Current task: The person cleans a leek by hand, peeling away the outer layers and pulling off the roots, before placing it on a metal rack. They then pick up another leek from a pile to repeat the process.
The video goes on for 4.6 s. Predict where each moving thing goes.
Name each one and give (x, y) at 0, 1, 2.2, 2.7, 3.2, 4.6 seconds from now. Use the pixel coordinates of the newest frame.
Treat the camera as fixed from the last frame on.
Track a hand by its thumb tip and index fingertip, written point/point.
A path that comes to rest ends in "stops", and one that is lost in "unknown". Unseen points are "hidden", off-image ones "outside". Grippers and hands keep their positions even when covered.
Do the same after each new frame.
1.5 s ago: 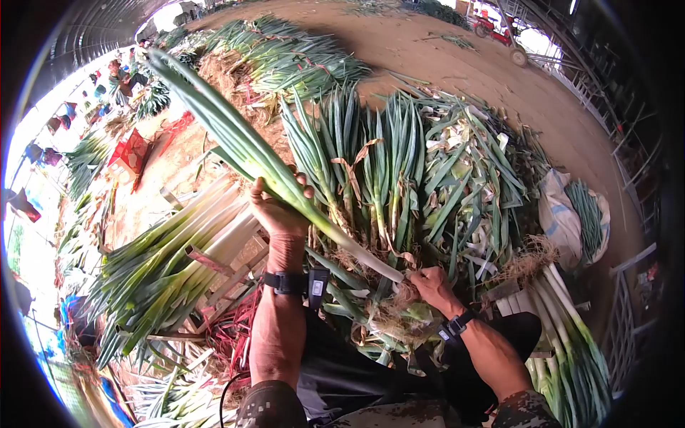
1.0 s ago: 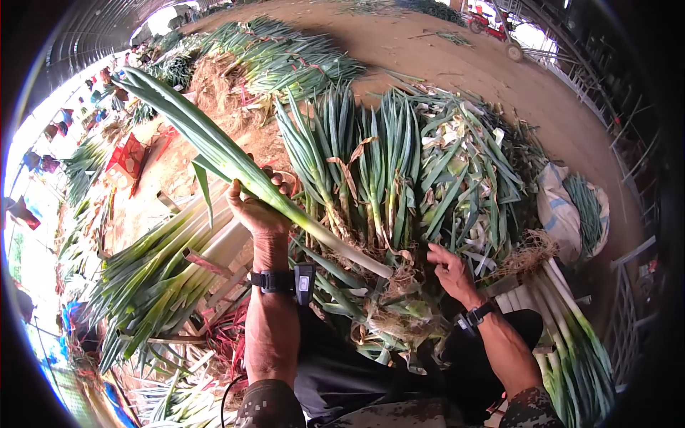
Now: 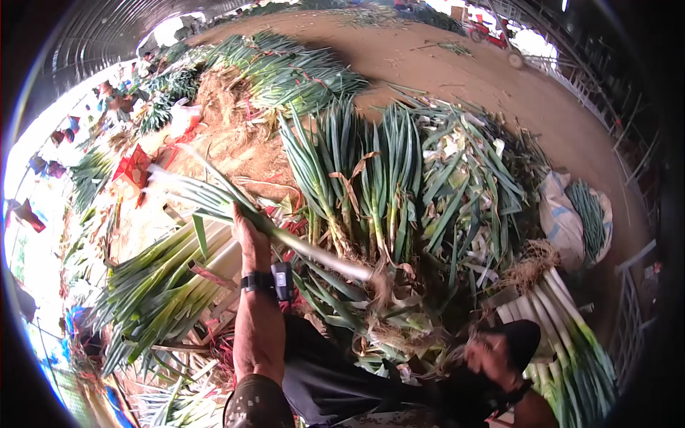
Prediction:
long leek with slender white stem: (260, 221) (322, 185) (369, 200) (371, 203) (362, 195) (328, 198)
long green outer leek leaf: hidden hidden hidden hidden (408, 168) (433, 187)
left hand: (239, 206)/(249, 203) (331, 188)/(339, 183) (379, 211)/(377, 207) (378, 213)/(378, 204) (357, 199)/(364, 191) (315, 188)/(339, 181)
right hand: (469, 351)/(461, 350) (400, 282)/(396, 269) (400, 236)/(395, 236) (402, 237)/(399, 245) (411, 236)/(401, 236) (375, 260)/(374, 256)

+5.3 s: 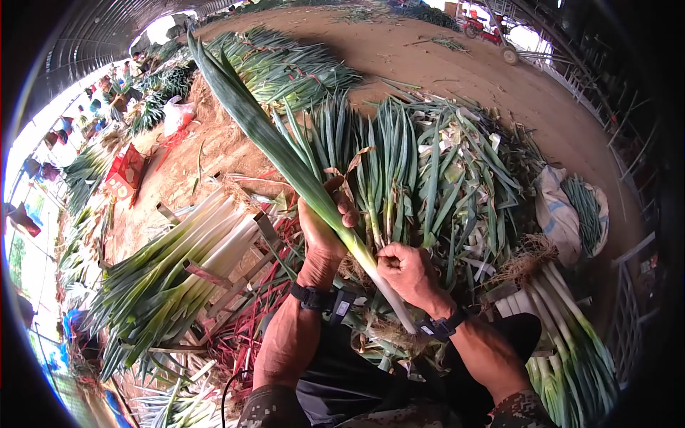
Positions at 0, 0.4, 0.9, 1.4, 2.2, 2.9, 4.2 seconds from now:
long leek with slender white stem: (321, 203) (322, 204) (318, 207) (315, 211) (285, 213) (268, 213) (263, 218)
left hand: (309, 187)/(341, 179) (311, 188)/(345, 183) (309, 190)/(339, 182) (299, 188)/(334, 180) (274, 183)/(297, 168) (251, 183)/(268, 165) (255, 188)/(272, 170)
right hand: (379, 262)/(381, 255) (364, 250)/(367, 240) (360, 252)/(363, 241) (366, 260)/(368, 254) (416, 275)/(408, 278) (386, 290)/(387, 281) (407, 273)/(400, 274)

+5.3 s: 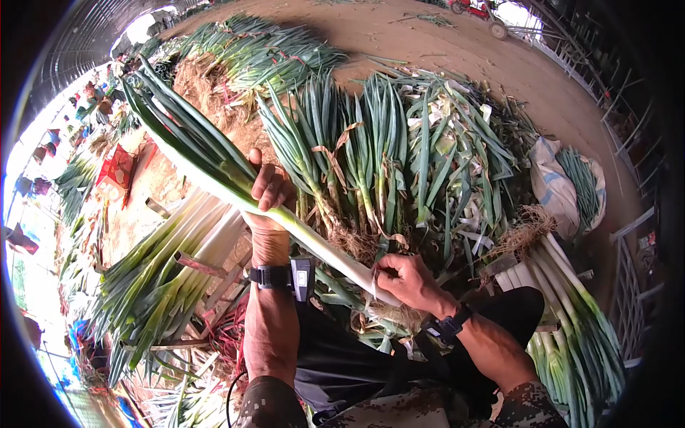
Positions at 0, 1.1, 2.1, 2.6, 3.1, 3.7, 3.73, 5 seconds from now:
long leek with slender white stem: (255, 201) (262, 198) (269, 176) (269, 179) (244, 183) (250, 180) (250, 179) (160, 281)
left hand: (246, 167)/(260, 150) (252, 166)/(270, 146) (263, 164)/(260, 162) (272, 172)/(264, 161) (251, 180)/(239, 168) (245, 171)/(250, 164) (247, 171)/(253, 164) (165, 270)/(170, 276)
right hand: (379, 274)/(375, 273) (383, 277)/(382, 282) (379, 250)/(382, 241) (374, 242)/(376, 235) (431, 284)/(433, 280) (409, 270)/(409, 260) (411, 267)/(410, 260) (396, 289)/(395, 284)

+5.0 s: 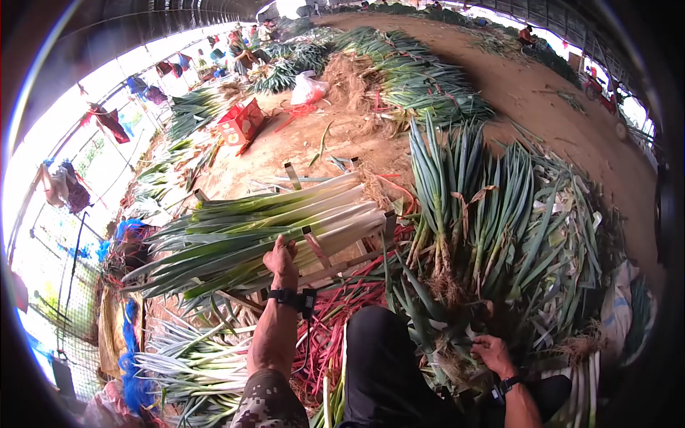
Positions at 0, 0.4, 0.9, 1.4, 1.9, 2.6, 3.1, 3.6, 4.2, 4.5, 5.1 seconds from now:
thick leek with broad leaves: hidden hidden hidden hidden hidden (469, 215) (465, 223) (498, 233) (553, 271) (581, 276) (576, 276)
left hand: (281, 234)/(282, 242) (286, 229)/(291, 238) (298, 254)/(297, 255) (296, 246)/(295, 234) (294, 239)/(294, 234) (467, 238)/(464, 243) (467, 260)/(465, 265) (510, 290)/(514, 291) (532, 380)/(535, 371) (557, 330)/(550, 324) (540, 304)/(539, 296)
right hand: (475, 346)/(475, 342) (468, 344)/(468, 339) (469, 347)/(468, 343) (467, 349)/(467, 344) (468, 350)/(469, 343) (551, 300)/(544, 295) (561, 304)/(555, 297) (558, 298)/(551, 292) (569, 285)/(557, 278) (572, 294)/(567, 287) (583, 297)/(576, 289)

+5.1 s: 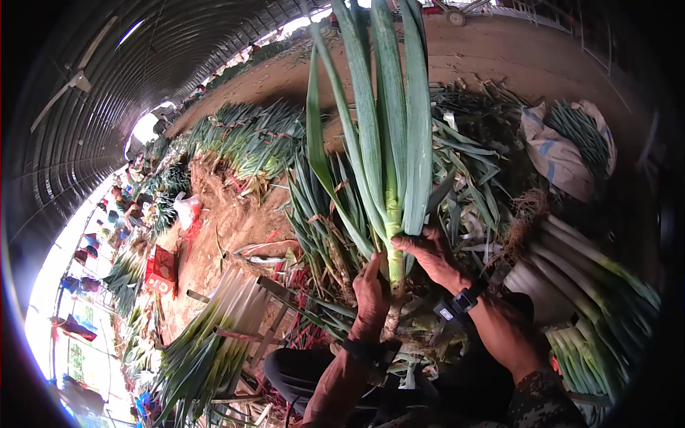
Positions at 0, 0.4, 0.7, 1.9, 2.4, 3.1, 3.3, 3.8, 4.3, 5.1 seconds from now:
thick leek with broad leaves: (394, 219) (378, 226) (350, 232) (251, 256) (268, 253) (274, 257) (272, 251) (266, 250) (261, 263) (269, 267)
left hand: (385, 266)/(383, 259) (362, 269)/(364, 255) (351, 246)/(352, 233) (247, 259)/(254, 242) (266, 256)/(267, 248) (273, 256)/(272, 242) (272, 257)/(266, 238) (275, 252)/(267, 240) (263, 250)/(264, 251) (282, 251)/(287, 251)
right hand: (397, 239)/(393, 234) (384, 257)/(382, 246) (371, 251)/(370, 247) (308, 290)/(306, 274) (312, 285)/(316, 275) (321, 287)/(320, 281) (322, 282)/(321, 270) (331, 326)/(325, 324) (340, 334)/(341, 326) (394, 398)/(398, 392)

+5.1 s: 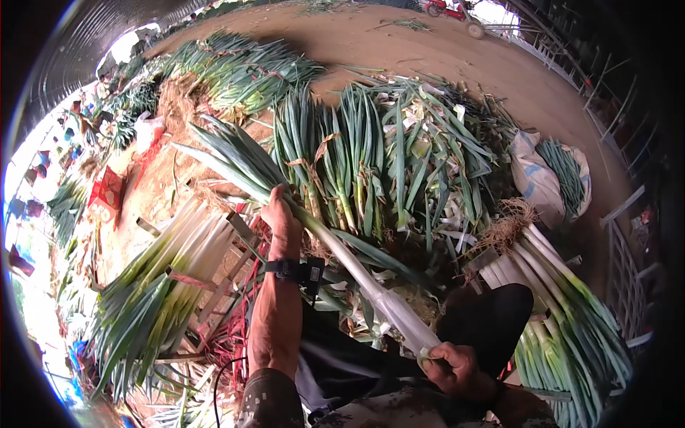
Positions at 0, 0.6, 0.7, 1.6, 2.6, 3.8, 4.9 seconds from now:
thick leek with broad leaves: (280, 196) (244, 198) (244, 199) (241, 195) (240, 195) (239, 192) (234, 196)
left hand: (280, 184)/(284, 185) (235, 183)/(241, 180) (235, 182)/(240, 183) (227, 176)/(240, 174) (200, 187)/(234, 166) (207, 185)/(247, 152) (189, 195)/(213, 167)
right hand: (421, 365)/(428, 358) (376, 321)/(373, 301) (363, 289)/(357, 281) (429, 345)/(434, 340) (367, 271)/(366, 263) (386, 260)/(387, 237) (408, 312)/(412, 297)

